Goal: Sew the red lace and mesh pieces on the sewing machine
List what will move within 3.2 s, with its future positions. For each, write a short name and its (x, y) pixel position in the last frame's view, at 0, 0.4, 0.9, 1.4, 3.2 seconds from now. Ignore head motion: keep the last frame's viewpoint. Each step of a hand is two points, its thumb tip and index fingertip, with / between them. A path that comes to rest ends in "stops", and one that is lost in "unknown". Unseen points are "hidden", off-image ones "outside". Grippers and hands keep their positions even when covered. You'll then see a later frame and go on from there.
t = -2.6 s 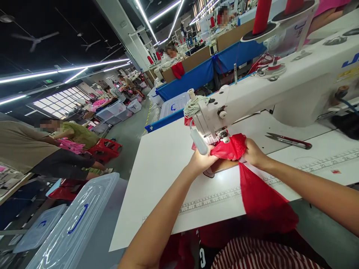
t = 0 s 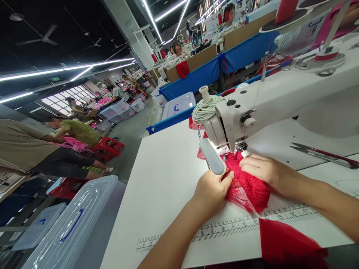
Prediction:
left hand: (230, 180)/(232, 176) (250, 203)/(233, 174) (252, 209)/(233, 174) (250, 206)/(233, 172) (253, 205)/(234, 170)

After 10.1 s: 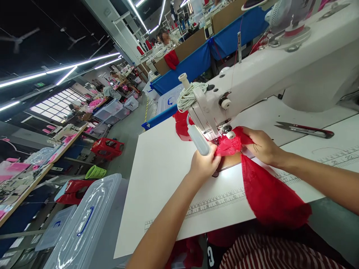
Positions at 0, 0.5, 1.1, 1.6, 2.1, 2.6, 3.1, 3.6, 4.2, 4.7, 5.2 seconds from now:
red lace and mesh piece: (231, 143) (231, 161) (231, 163) (232, 163) (232, 163) (231, 162) (232, 161) (232, 161) (232, 162) (232, 161) (231, 159)
left hand: (215, 154)/(215, 160) (218, 157)/(219, 162) (240, 186)/(223, 154) (241, 185)/(223, 154) (240, 184)/(223, 153) (238, 179)/(222, 150) (238, 180)/(223, 154) (237, 179)/(223, 154) (242, 182)/(225, 156) (241, 184)/(224, 156) (240, 181)/(223, 154)
right hand: (237, 141)/(235, 143) (237, 151)/(228, 159) (238, 153)/(232, 158) (237, 153)/(234, 159) (236, 152)/(235, 159) (236, 152)/(236, 158) (239, 151)/(238, 159) (239, 151)/(238, 158) (241, 155)/(236, 162) (245, 155)/(238, 161) (243, 153)/(237, 159)

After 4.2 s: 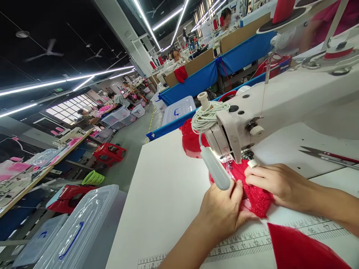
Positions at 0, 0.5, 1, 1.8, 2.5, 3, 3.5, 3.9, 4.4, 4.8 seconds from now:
red lace and mesh piece: (251, 191) (251, 191) (250, 188) (246, 179) (241, 175) (238, 169) (242, 177) (242, 175) (245, 178) (244, 179)
left hand: (271, 226)/(242, 183) (270, 228)/(241, 183) (268, 224)/(240, 180) (243, 192)/(239, 187) (228, 181)/(237, 178) (227, 181)/(237, 187) (238, 188)/(241, 193) (241, 194)/(241, 196) (266, 224)/(247, 190) (271, 239)/(247, 190)
right hand: (262, 183)/(256, 192) (267, 184)/(259, 191) (264, 181)/(258, 189) (260, 178)/(254, 181) (245, 171)/(255, 184) (247, 177)/(251, 187) (247, 186)/(244, 182) (260, 181)/(254, 190) (266, 179)/(261, 190) (267, 178)/(263, 189)

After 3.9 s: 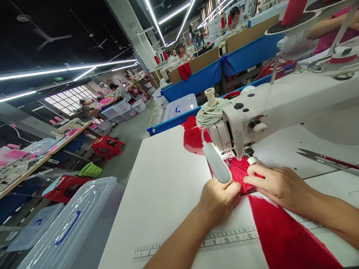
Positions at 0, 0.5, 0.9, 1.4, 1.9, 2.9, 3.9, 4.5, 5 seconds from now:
red lace and mesh piece: (240, 173) (244, 174) (243, 174) (244, 173) (243, 173) (238, 168) (230, 162) (226, 159) (224, 158)
red lace and mesh piece: (285, 237) (285, 237) (285, 237) (285, 237) (285, 237) (285, 237) (278, 230) (274, 227) (274, 226)
left hand: (238, 190)/(238, 192) (261, 217)/(244, 186) (264, 229)/(244, 186) (263, 231)/(244, 184) (266, 233)/(243, 182) (268, 228)/(240, 178) (276, 232)/(243, 174) (268, 221)/(238, 171) (262, 210)/(239, 173)
right hand: (257, 179)/(250, 187) (263, 177)/(257, 187) (263, 176)/(259, 186) (263, 174)/(258, 183) (263, 173)/(259, 183) (258, 168)/(254, 178) (255, 178)/(236, 179) (253, 173)/(239, 176) (250, 172)/(240, 177)

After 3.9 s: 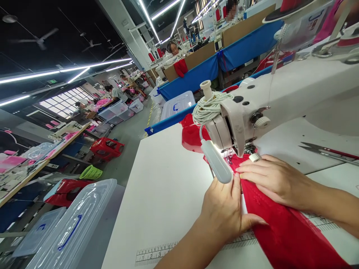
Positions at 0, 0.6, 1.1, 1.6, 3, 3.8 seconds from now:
red lace and mesh piece: (231, 160) (227, 157) (224, 155) (220, 154) (198, 145) (200, 152)
red lace and mesh piece: (283, 228) (279, 225) (279, 224) (273, 223) hidden (277, 234)
red lace and mesh piece: (191, 134) (191, 134) (191, 134) (191, 134) (172, 129) (179, 132)
left hand: (282, 231)/(245, 171) (273, 221)/(239, 168) (266, 209)/(240, 170) (256, 197)/(236, 170) (185, 131)/(179, 128) (232, 230)/(238, 223)
right hand: (257, 175)/(238, 177) (255, 169)/(241, 174) (252, 169)/(241, 175) (249, 169)/(237, 169) unknown

